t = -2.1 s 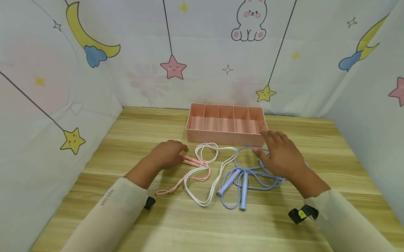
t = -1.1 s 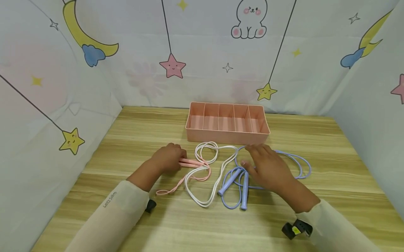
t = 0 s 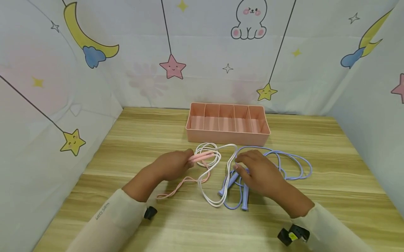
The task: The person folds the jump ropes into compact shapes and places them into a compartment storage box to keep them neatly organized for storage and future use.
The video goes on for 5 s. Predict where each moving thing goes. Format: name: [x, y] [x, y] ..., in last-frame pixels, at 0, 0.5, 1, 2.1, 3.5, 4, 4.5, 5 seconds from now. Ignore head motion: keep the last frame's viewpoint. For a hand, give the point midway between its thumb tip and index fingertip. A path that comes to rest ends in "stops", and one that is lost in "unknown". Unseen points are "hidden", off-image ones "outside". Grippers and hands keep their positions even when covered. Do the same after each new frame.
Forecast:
pink and white jump rope: [203, 160] [218, 156] [223, 148] [217, 158] [218, 165] [228, 183] [219, 158] [219, 165]
left hand: [191, 162] [211, 158] [217, 157] [214, 162] [207, 169] [214, 181] [207, 161] [200, 164]
right hand: [231, 163] [223, 161] [220, 163] [223, 183] [218, 185] [224, 166] [223, 190] [221, 182]

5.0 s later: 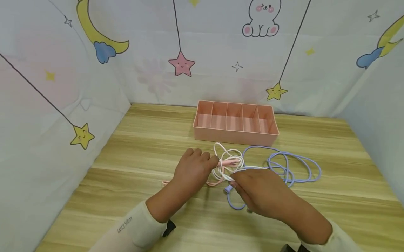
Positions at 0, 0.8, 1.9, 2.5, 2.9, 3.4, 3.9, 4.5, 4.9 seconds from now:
pink and white jump rope: [226, 165] [233, 169] [237, 182] [226, 155] [228, 169] [234, 184] [226, 156] [217, 156] [225, 175]
left hand: [207, 163] [219, 167] [220, 169] [208, 155] [214, 166] [222, 173] [219, 154] [203, 156] [210, 170]
right hand: [229, 182] [234, 166] [230, 164] [227, 183] [229, 171] [234, 170] [219, 180] [223, 195] [230, 172]

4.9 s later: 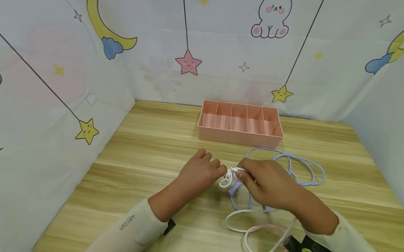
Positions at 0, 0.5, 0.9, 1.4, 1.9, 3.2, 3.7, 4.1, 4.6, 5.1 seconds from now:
pink and white jump rope: [230, 176] [228, 156] [224, 158] [238, 182] [243, 171] [247, 187] [235, 159] [232, 162] [250, 186] [246, 171]
left hand: [215, 170] [218, 157] [208, 160] [220, 171] [232, 162] [229, 176] [220, 159] [213, 162] [230, 177] [232, 163]
right hand: [235, 173] [228, 175] [224, 182] [233, 166] [230, 178] [240, 160] [235, 183] [237, 182] [240, 163] unknown

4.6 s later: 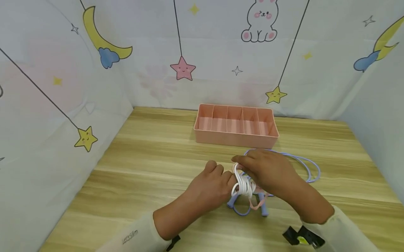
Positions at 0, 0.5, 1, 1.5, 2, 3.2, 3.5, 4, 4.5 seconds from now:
pink and white jump rope: [244, 185] [240, 171] [230, 166] [240, 192] [221, 152] [232, 189] [221, 157] [236, 191] [225, 170]
left hand: [225, 178] [226, 164] [211, 167] [228, 179] [209, 162] [221, 177] [209, 164] [216, 182] [217, 173]

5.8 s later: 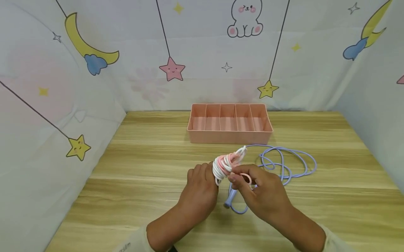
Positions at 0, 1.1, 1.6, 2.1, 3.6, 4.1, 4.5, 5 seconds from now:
pink and white jump rope: [225, 165] [224, 170] [227, 180] [228, 182] [225, 166] [222, 159] [222, 158] [224, 153]
left hand: [210, 173] [211, 170] [215, 181] [213, 179] [218, 176] [218, 173] [218, 173] [216, 169]
right hand: [228, 175] [238, 169] [237, 162] [241, 181] [228, 165] [227, 172] [221, 170] [218, 167]

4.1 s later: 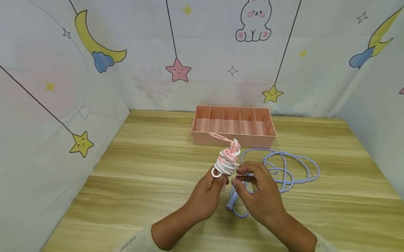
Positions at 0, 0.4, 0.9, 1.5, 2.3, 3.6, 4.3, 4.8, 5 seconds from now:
pink and white jump rope: [227, 162] [227, 161] [228, 155] [242, 131] [240, 114] [229, 117] [229, 124] stops
left hand: [223, 175] [223, 175] [220, 171] [198, 140] [193, 129] stops
right hand: [232, 174] [226, 173] [222, 169] [236, 146] [240, 127] [231, 127] [230, 126] [229, 126] [229, 131]

